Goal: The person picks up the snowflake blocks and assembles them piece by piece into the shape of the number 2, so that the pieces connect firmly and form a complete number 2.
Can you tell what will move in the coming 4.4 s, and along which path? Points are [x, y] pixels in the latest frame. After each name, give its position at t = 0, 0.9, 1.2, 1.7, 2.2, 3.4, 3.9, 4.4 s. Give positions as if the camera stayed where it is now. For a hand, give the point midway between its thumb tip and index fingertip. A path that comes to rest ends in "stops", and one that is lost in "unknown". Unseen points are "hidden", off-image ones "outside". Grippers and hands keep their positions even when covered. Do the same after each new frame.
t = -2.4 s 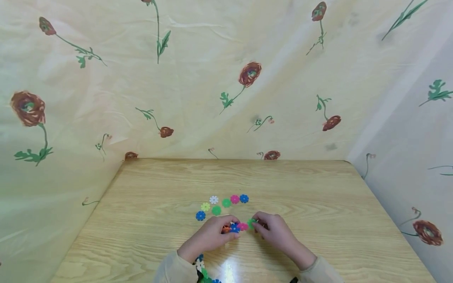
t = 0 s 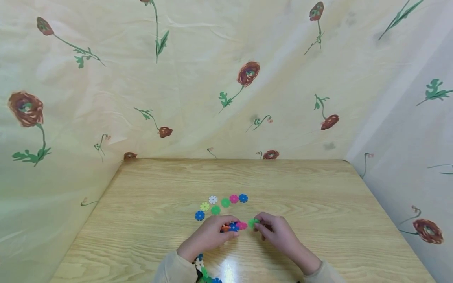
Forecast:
multicolored snowflake block chain: [224, 229] [232, 230] [228, 230] [232, 225] [209, 213] [200, 197] stops
green snowflake block: [253, 222] [250, 228] [249, 228] [250, 227] [247, 229] [229, 224] stops
left hand: [248, 228] [251, 233] [250, 232] [242, 230] [249, 233] [233, 221] [233, 223] [231, 224]
right hand: [260, 226] [256, 226] [254, 226] [255, 226] [252, 229] [250, 219] [250, 197] [252, 205]

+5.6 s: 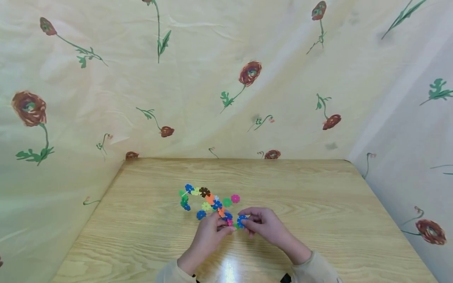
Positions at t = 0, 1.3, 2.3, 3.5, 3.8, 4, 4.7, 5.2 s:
multicolored snowflake block chain: [210, 199] [211, 199] [203, 200] [199, 201] [198, 199] [199, 198] [202, 200] [205, 199]
green snowflake block: [236, 226] hidden [231, 224] [229, 223] [228, 221] [230, 221] stops
blue snowflake block: [242, 222] [236, 222] [233, 217] [229, 216] [229, 214] [230, 214] [232, 215] [233, 218]
pink snowflake block: [235, 199] [235, 199] [235, 199] [238, 202] [248, 210] [251, 214] [240, 208] [238, 210]
left hand: [240, 226] [241, 224] [237, 223] [235, 220] [233, 219] [235, 218] [237, 220] [237, 222]
right hand: [248, 219] [243, 222] [247, 211] [245, 205] [253, 214] [255, 218] [246, 209] [243, 210]

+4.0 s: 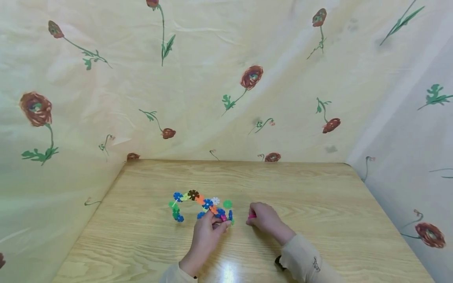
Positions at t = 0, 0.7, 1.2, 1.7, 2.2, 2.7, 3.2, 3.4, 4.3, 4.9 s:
pink snowflake block: [252, 215] [242, 210] [239, 212] [237, 214] [234, 213] [230, 210] [230, 210] [229, 210] [230, 210] [233, 211]
green snowflake block: [227, 204] [227, 204] [227, 204] [227, 204] [227, 204] [227, 204] [235, 208] [239, 210] [248, 213] [242, 206]
right hand: [256, 220] [247, 210] [244, 211] [242, 212] [239, 209] [241, 205] [241, 214] [242, 211] [252, 212] [249, 201]

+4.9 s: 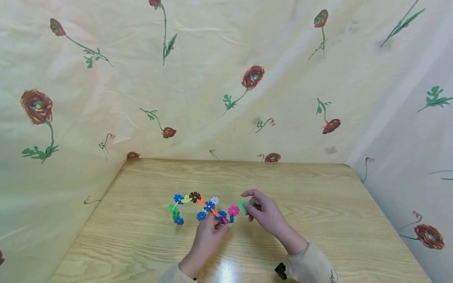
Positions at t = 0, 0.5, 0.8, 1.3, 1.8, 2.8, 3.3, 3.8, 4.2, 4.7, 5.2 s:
green snowflake block: [243, 206] [241, 206] [241, 205] [239, 206] [236, 208] [236, 207] [233, 205] [231, 205] [230, 203] [232, 205] [233, 206]
green snowflake block: hidden hidden hidden hidden hidden [219, 210] [219, 210] [227, 214] [233, 218] [241, 214] [243, 201]
right hand: [249, 201] [246, 203] [245, 206] [239, 201] [241, 208] [244, 207] [239, 211] [235, 220] [239, 220] [245, 217] [248, 198]

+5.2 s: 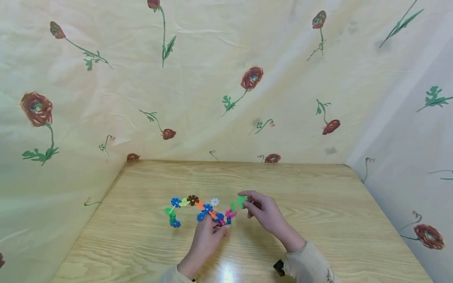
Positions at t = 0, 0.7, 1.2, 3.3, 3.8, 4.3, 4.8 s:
green snowflake block: [242, 202] [239, 204] [237, 202] [232, 197] stops
blue snowflake block: [200, 217] [200, 217] [200, 217] hidden hidden hidden [236, 220]
right hand: [248, 199] [245, 201] [241, 202] [223, 226] [226, 227] [224, 230] [243, 218]

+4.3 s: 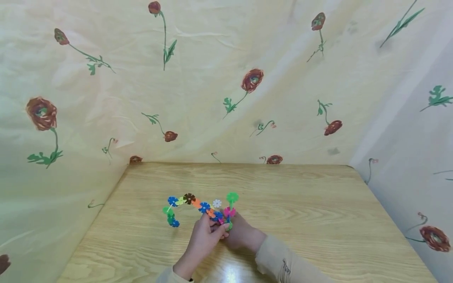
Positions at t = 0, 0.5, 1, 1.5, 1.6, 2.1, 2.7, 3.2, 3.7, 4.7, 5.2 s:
multicolored snowflake block chain: [197, 204] [198, 204] [200, 204] [202, 205] [202, 206] [207, 208] [207, 209] [206, 208] [208, 209] [199, 207] [199, 207]
green snowflake block: [231, 205] [232, 206] [234, 208] [234, 210] [235, 210] [237, 213] [238, 214] [237, 212] [235, 211] [230, 209] [231, 210]
green snowflake block: [233, 197] [233, 199] [235, 201] [237, 202] [237, 203] [240, 207] [240, 207] [239, 206] [236, 208] [232, 202] [232, 203]
blue snowflake block: hidden [238, 221] [247, 216] [250, 196] [249, 197] [246, 200] [244, 200] [242, 199] [240, 201] [234, 193] [235, 194]
right hand: [225, 232] [245, 220] [251, 219] [256, 193] [255, 193] [253, 198] [248, 193] [247, 201] [245, 202] [240, 206] [227, 207]

